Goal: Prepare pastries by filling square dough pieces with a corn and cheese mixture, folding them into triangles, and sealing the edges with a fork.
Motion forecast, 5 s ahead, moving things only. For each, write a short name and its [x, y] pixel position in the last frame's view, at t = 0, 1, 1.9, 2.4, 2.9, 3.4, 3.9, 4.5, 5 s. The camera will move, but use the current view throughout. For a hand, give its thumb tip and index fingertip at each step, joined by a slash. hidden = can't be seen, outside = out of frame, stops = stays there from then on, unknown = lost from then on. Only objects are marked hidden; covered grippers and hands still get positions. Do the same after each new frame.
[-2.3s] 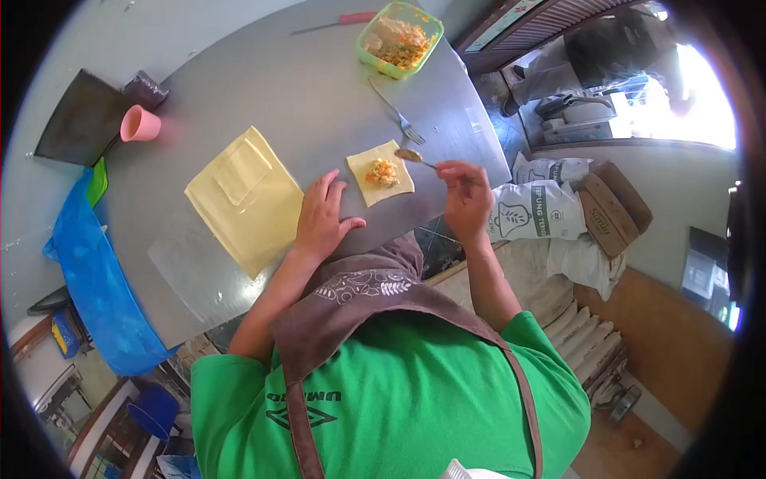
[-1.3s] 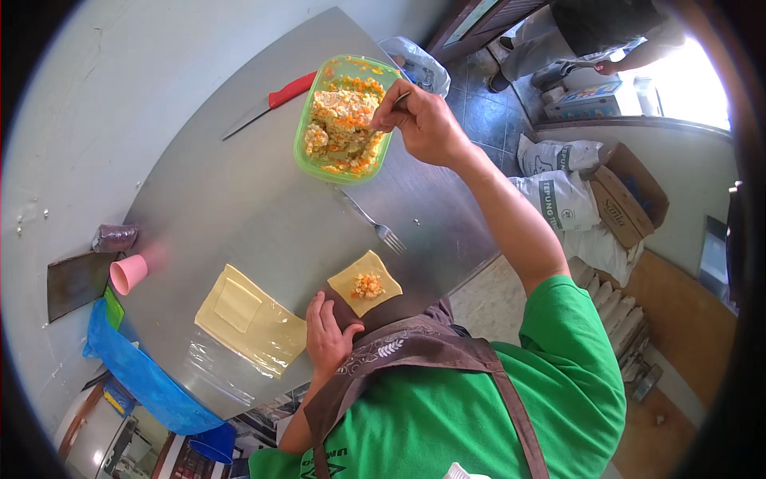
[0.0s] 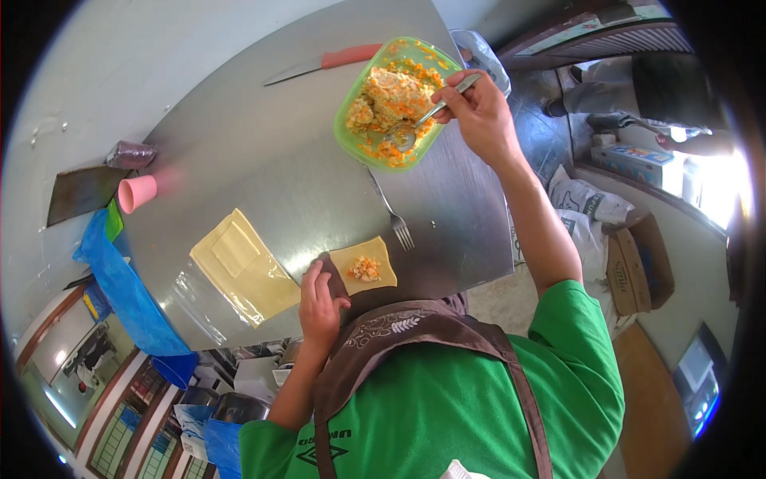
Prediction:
metal spoon: [431, 113] [437, 106] [389, 281] [377, 295] [371, 301] [438, 192] [411, 148] stops
left hand: [346, 296]/[329, 273] [340, 296]/[327, 271] [344, 287]/[332, 265] [350, 290]/[333, 263] [350, 292]/[332, 266] [349, 294]/[334, 266] [348, 292]/[336, 264] [351, 289]/[346, 258] [366, 294]/[371, 282]
right hand: [444, 86]/[447, 80] [454, 77]/[454, 70] [411, 283]/[417, 282] [403, 300]/[400, 305] [388, 300]/[387, 304] [492, 186]/[505, 177] [389, 256]/[391, 244] [383, 242]/[388, 231] [395, 293]/[380, 282]

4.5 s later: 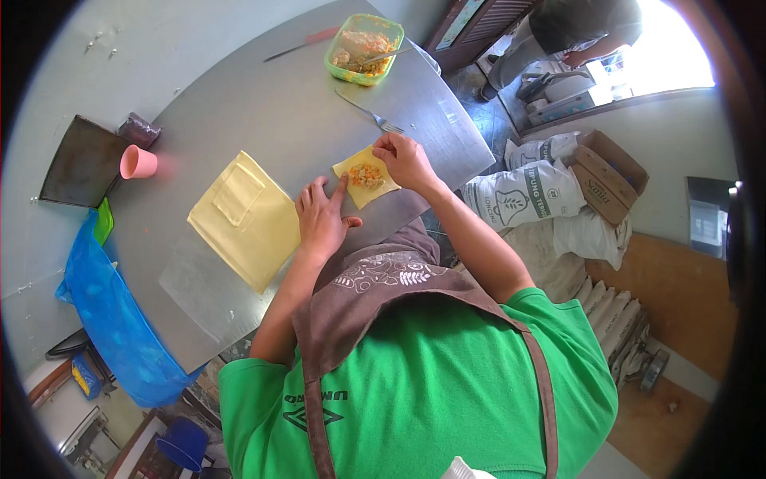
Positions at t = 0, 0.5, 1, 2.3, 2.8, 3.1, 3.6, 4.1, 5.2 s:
left hand: [357, 219]/[347, 174] [374, 215]/[376, 196] [377, 217]/[376, 197] [346, 193]/[337, 165] [344, 178]/[343, 156] [349, 174]/[348, 156] [351, 182]/[346, 171] [348, 185]/[356, 170] [347, 187]/[353, 176]
right hand: [377, 152]/[378, 147] [401, 205]/[384, 193] [405, 215]/[384, 195] [378, 148]/[378, 133] [376, 152]/[379, 146] [378, 154]/[380, 147] [371, 180]/[366, 174] [372, 206]/[364, 203] [374, 214]/[360, 208]

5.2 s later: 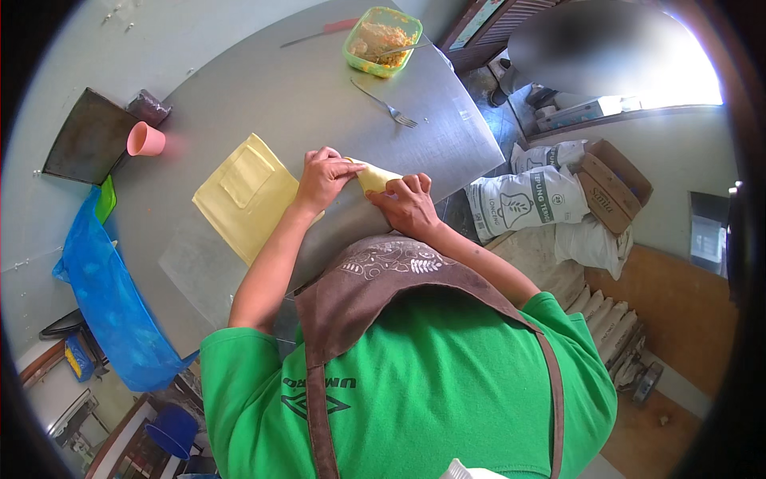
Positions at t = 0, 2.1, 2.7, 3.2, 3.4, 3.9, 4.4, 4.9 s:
left hand: [357, 175]/[364, 165] [377, 198]/[379, 189] [381, 200]/[378, 193] [380, 201]/[376, 193] [377, 203]/[387, 186] stops
right hand: [383, 204]/[369, 197] [399, 194]/[388, 184] [399, 196]/[390, 188] [395, 198]/[391, 190] [407, 191]/[402, 182] [410, 190]/[395, 180] [412, 190]/[404, 180] [417, 191]/[405, 177]

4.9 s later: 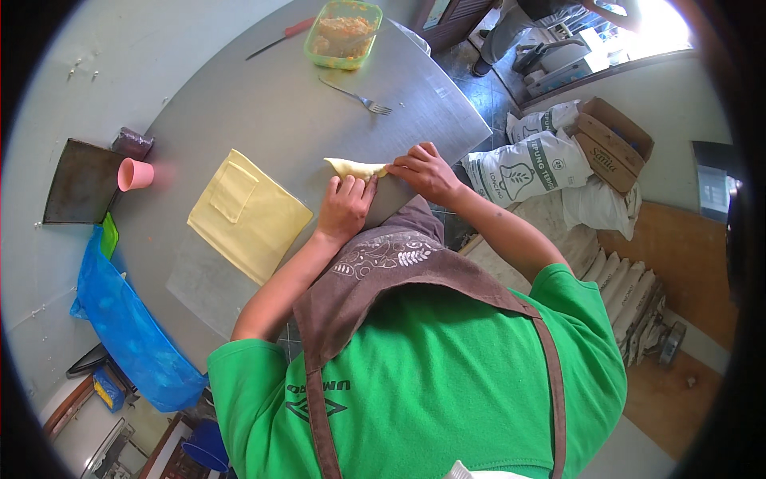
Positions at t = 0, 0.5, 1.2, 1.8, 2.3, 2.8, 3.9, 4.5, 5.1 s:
small pastry dough piece with filling: [357, 169] [359, 168] [353, 172] [370, 178] [368, 170] [369, 168] [360, 170] stops
left hand: [363, 193]/[376, 174] [362, 195]/[376, 174] [365, 205]/[361, 189] [369, 203]/[363, 191] [369, 201]/[363, 185] [366, 193]/[360, 173] [355, 184]/[348, 172] [365, 199]/[363, 184] [366, 201]/[363, 184]
right hand: [404, 178]/[389, 166] [410, 191]/[385, 172] [381, 172]/[363, 166] [344, 170]/[346, 166] [344, 161]/[341, 159] [346, 152]/[344, 148] [348, 144]/[345, 137] [394, 200]/[371, 182] [397, 202]/[375, 183]

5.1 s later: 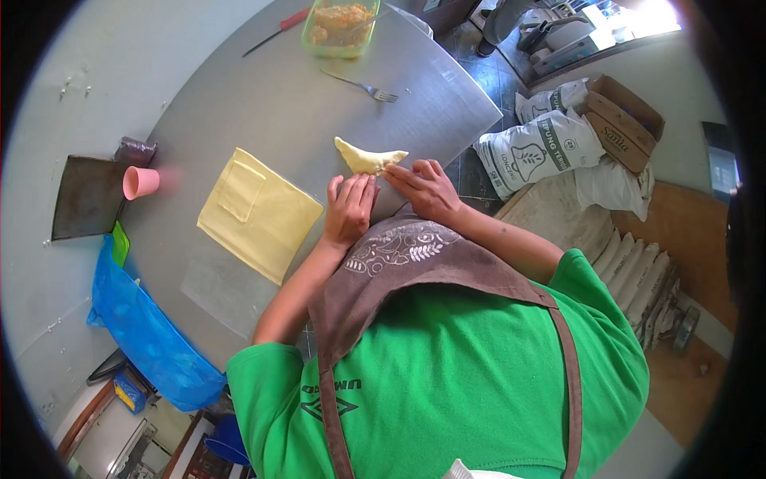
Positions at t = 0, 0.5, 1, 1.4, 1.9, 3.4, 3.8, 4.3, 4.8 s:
small pastry dough piece with filling: [365, 159] [364, 157] [365, 156] [364, 156] [363, 158] [352, 148] [353, 148] [372, 157] [369, 158]
left hand: [377, 190]/[373, 173] [379, 190]/[373, 170] [381, 192]/[377, 170] [386, 188]/[384, 165] [393, 184]/[389, 160] [371, 200]/[364, 184] [370, 198]/[365, 184] [349, 187]/[344, 165] [357, 181]/[358, 159]
right hand: [409, 189]/[386, 171] [405, 189]/[382, 169] [410, 186]/[389, 164] [413, 184]/[392, 164] [422, 179]/[402, 153] [358, 173]/[342, 142] [361, 163]/[340, 135] [385, 188]/[357, 158] [400, 185]/[368, 165]

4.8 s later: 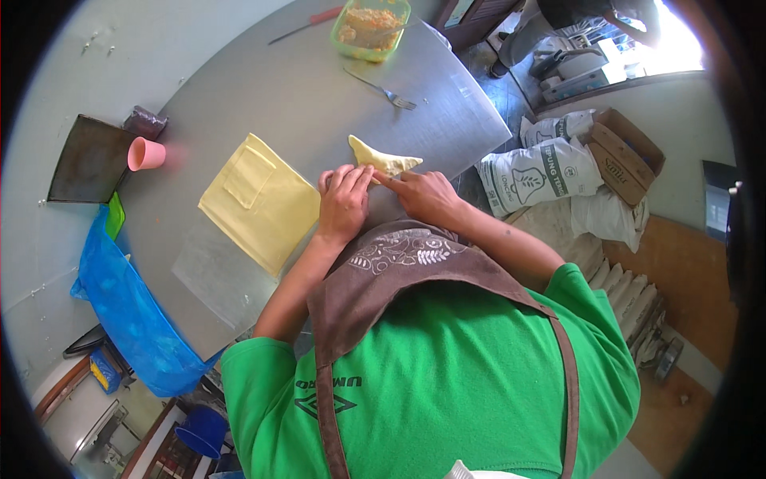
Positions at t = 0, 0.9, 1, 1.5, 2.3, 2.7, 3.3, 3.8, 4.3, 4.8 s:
left hand: [366, 183]/[370, 161] [375, 174]/[374, 149] [376, 174]/[373, 147] [386, 174]/[389, 147] [385, 190]/[387, 172] [393, 190]/[397, 169] [383, 192]/[372, 167] [378, 185]/[367, 158] [367, 168]/[362, 141] [380, 193]/[379, 170]
right hand: [407, 192]/[378, 169] [392, 196]/[378, 166] [391, 193]/[379, 163] [403, 191]/[393, 160] [406, 193]/[396, 173] [408, 192]/[403, 169] [399, 191]/[388, 166] [383, 189]/[372, 157] [380, 186]/[366, 152] [410, 195]/[401, 169]

